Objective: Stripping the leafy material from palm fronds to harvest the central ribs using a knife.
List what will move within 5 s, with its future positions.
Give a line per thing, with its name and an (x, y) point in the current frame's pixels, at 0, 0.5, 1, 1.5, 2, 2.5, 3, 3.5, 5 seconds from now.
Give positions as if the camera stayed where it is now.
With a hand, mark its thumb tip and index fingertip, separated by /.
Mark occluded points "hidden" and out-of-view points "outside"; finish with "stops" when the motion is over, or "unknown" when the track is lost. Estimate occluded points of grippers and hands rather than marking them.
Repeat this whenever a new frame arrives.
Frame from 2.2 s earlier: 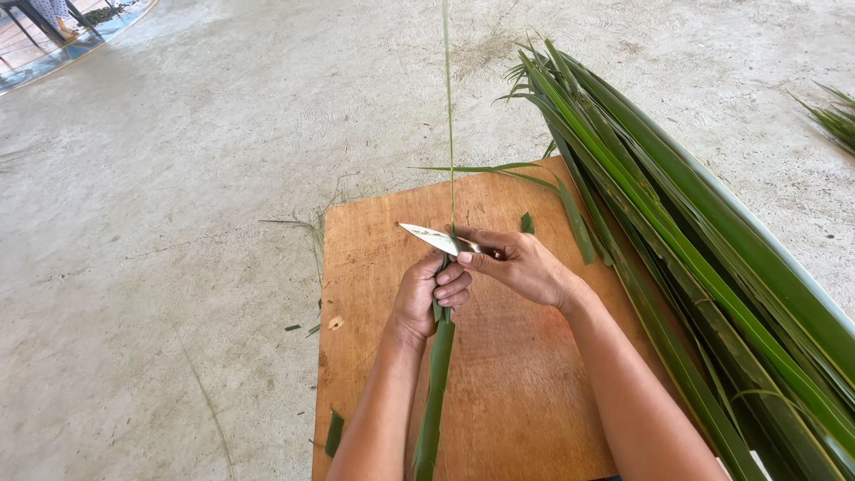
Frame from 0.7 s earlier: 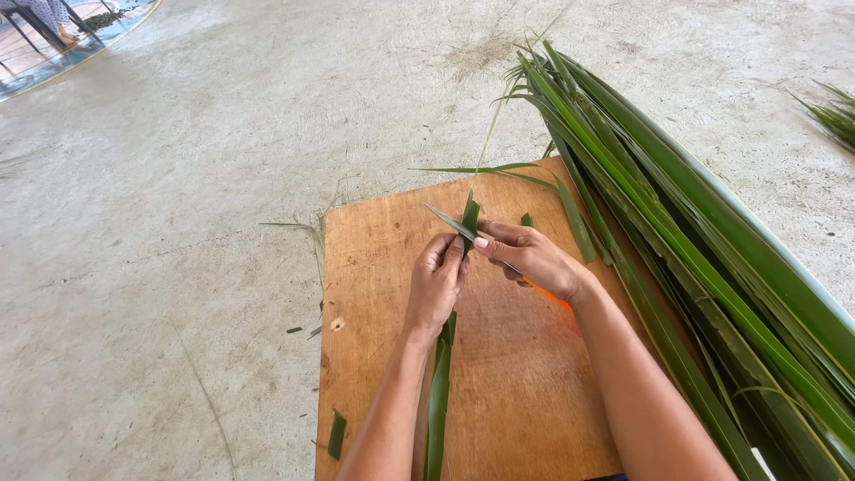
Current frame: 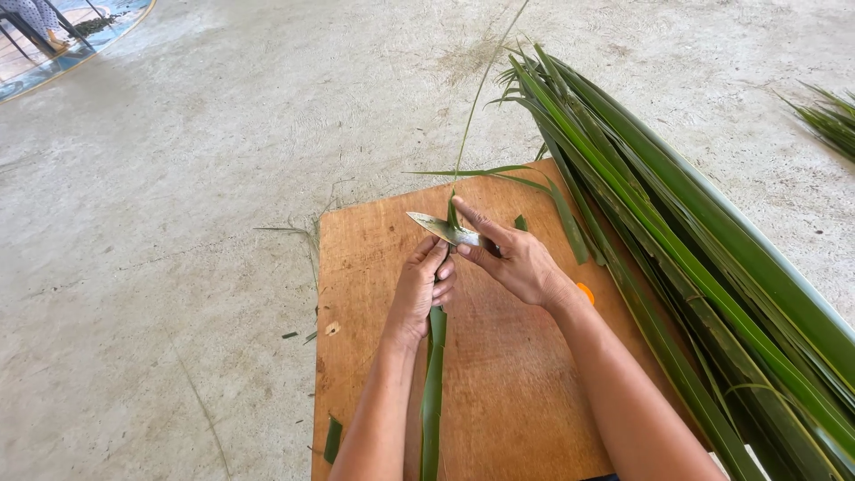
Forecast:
orange-handled knife: (486, 244) (488, 244) (489, 248) (540, 208) (498, 247) (518, 230) (529, 222) (502, 245) (510, 266)
green palm leaflet with thin rib: (442, 267) (443, 269) (443, 273) (454, 275) (445, 274) (455, 276) (459, 277) stops
left hand: (443, 242)/(457, 245) (445, 242)/(459, 247) (447, 246)/(461, 253) (457, 254)/(467, 267) (446, 250)/(458, 262) (456, 255)/(469, 269) (462, 257)/(472, 275) (466, 257)/(476, 274) (464, 250)/(475, 259)
right hand: (459, 254)/(459, 198) (459, 249)/(466, 193) (458, 251)/(457, 202) (521, 200)/(519, 172) (467, 259)/(479, 194) (487, 238)/(492, 197) (496, 227)/(498, 190) (478, 243)/(478, 197) (485, 236)/(483, 254)

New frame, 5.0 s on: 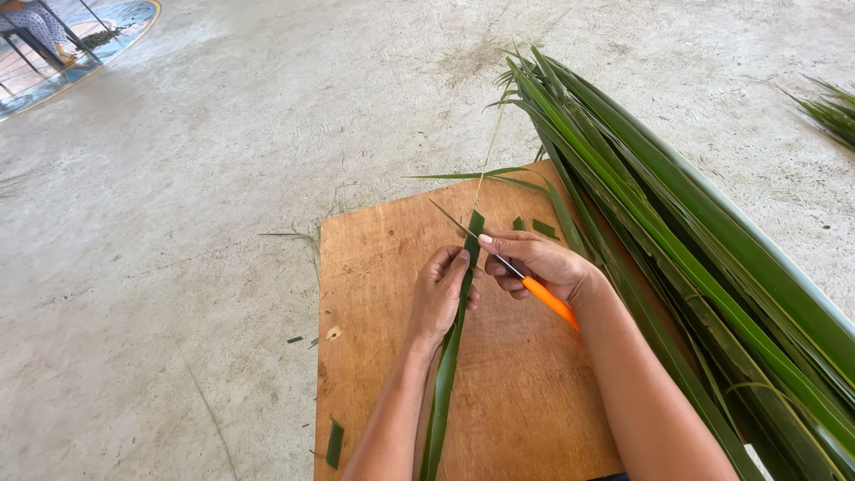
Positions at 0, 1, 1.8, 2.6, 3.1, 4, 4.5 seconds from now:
orange-handled knife: (510, 267) (488, 260) (516, 222) (530, 255) (504, 274) (503, 269) (488, 248)
green palm leaflet with thin rib: (466, 277) (449, 271) (452, 275) (474, 278) (457, 279) (448, 278) (439, 277)
left hand: (464, 252)/(476, 260) (448, 247)/(460, 250) (453, 255)/(465, 269) (462, 253)/(489, 268) (457, 249)/(471, 257) (450, 250)/(461, 258) (437, 248)/(447, 258)
right hand: (485, 238)/(483, 256) (466, 255)/(456, 223) (496, 224)/(489, 190) (506, 208)/(487, 195) (473, 248)/(460, 255) (476, 247)/(469, 257) (459, 259)/(464, 191)

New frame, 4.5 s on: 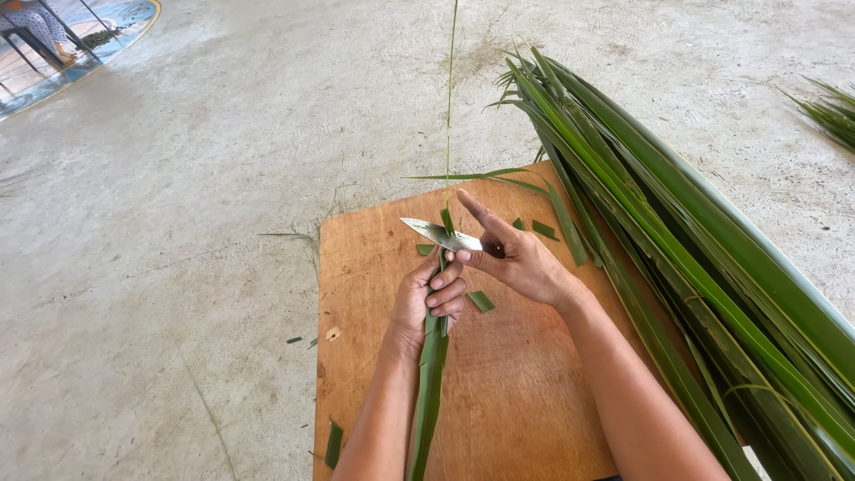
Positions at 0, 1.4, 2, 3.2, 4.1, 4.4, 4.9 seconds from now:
orange-handled knife: (489, 249) (499, 248) (528, 260) (502, 274) (503, 242) (513, 228) (516, 255)
green palm leaflet with thin rib: (440, 278) (451, 276) (458, 277) (452, 280) stops
left hand: (438, 248)/(448, 259) (453, 255)/(460, 270) (459, 258)/(467, 274) (451, 255)/(463, 261) (453, 255)/(467, 266) stops
right hand: (460, 260)/(465, 192) (468, 259)/(466, 213) (500, 228)/(493, 204) (471, 248)/(459, 254) (471, 244)/(469, 203) (489, 230)/(486, 198) (488, 226)/(494, 192)

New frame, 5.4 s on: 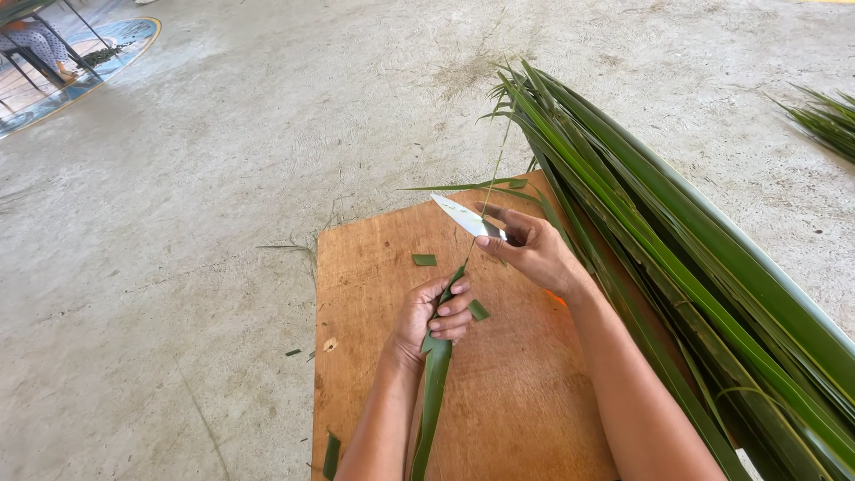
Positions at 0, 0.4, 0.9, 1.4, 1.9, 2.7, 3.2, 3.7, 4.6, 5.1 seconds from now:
orange-handled knife: (508, 238) (545, 240) (517, 271) (517, 272) (503, 279) (481, 257) (497, 240) (524, 268) (506, 253) (526, 255)
green palm leaflet with thin rib: (448, 291) (446, 294) (471, 292) (458, 289) (452, 289) (434, 287) (439, 287) (443, 291) (451, 294) (472, 297)
left hand: (450, 276)/(452, 291) (453, 280)/(451, 295) (467, 273)/(491, 290) (464, 271)/(473, 277) (454, 263)/(468, 271) (434, 261)/(446, 274) (444, 266)/(455, 279) (442, 265)/(459, 276) (455, 281)/(459, 294) (474, 278)/(483, 288)
right hand: (476, 243)/(478, 209) (524, 200)/(528, 173) (486, 238)/(473, 234) (485, 237)/(483, 247) (475, 250)/(476, 265) (455, 267)/(453, 218) (474, 244)/(470, 216) (499, 224)/(506, 215) (482, 232)/(484, 211) (512, 206)/(493, 200)

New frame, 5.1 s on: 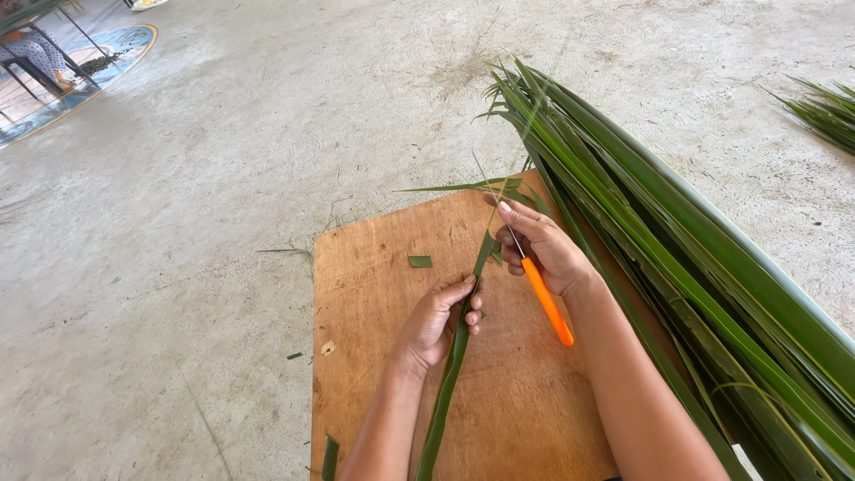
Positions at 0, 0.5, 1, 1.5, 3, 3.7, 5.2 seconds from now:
orange-handled knife: (521, 254) (493, 283) (492, 281) (481, 281) (503, 273) (511, 265) (474, 263)
green palm leaflet with thin rib: (468, 297) (448, 288) (441, 290) (428, 288) (457, 295) (457, 297) (429, 295)
left hand: (470, 278)/(479, 287) (445, 265)/(459, 275) (440, 265)/(452, 270) (430, 266)/(437, 276) (460, 270)/(473, 281) (463, 274)/(473, 282) (430, 266)/(440, 271)
right hand: (505, 205)/(487, 200) (463, 255)/(449, 255) (464, 253)/(461, 268) (451, 268)/(448, 225) (474, 230)/(485, 253) (489, 216)/(466, 215) (446, 270)/(445, 221)

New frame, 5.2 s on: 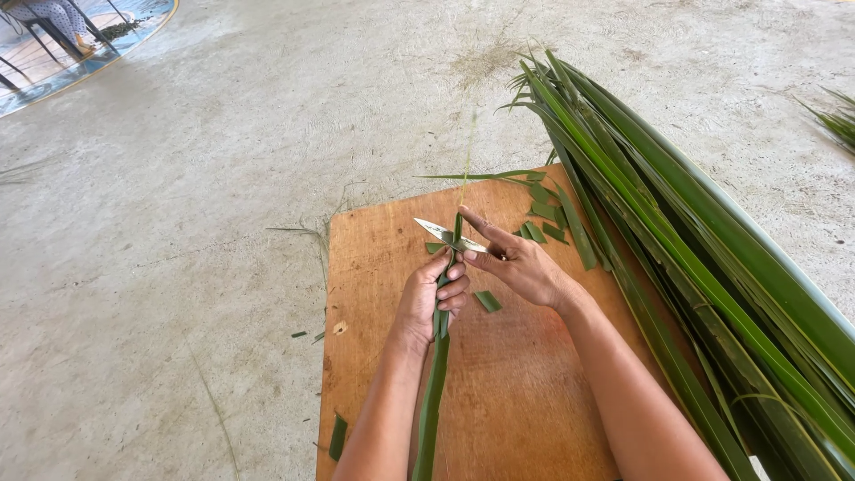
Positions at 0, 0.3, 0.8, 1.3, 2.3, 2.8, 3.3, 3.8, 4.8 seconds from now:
orange-handled knife: (493, 253) (500, 246) (539, 255) (531, 257) (513, 274) (496, 247) (523, 227) (519, 268) (503, 280)
green palm leaflet with thin rib: (444, 282) (447, 280) (457, 281) (475, 283) (451, 282) (445, 281) (456, 283) (474, 282) (459, 280)
left hand: (447, 253)/(457, 259) (453, 255)/(465, 262) (459, 256)/(475, 266) (469, 258)/(493, 268) (454, 253)/(466, 261) (452, 255)/(460, 259) (463, 260)/(476, 270) (473, 257)/(487, 268) (456, 248)/(470, 257)
right hand: (464, 258)/(466, 209) (469, 248)/(467, 214) (517, 210)/(544, 185) (512, 210)/(498, 210) (485, 244)/(468, 238) (469, 252)/(469, 202) (499, 226)/(501, 198) (490, 231)/(484, 216) (470, 246)/(470, 262)

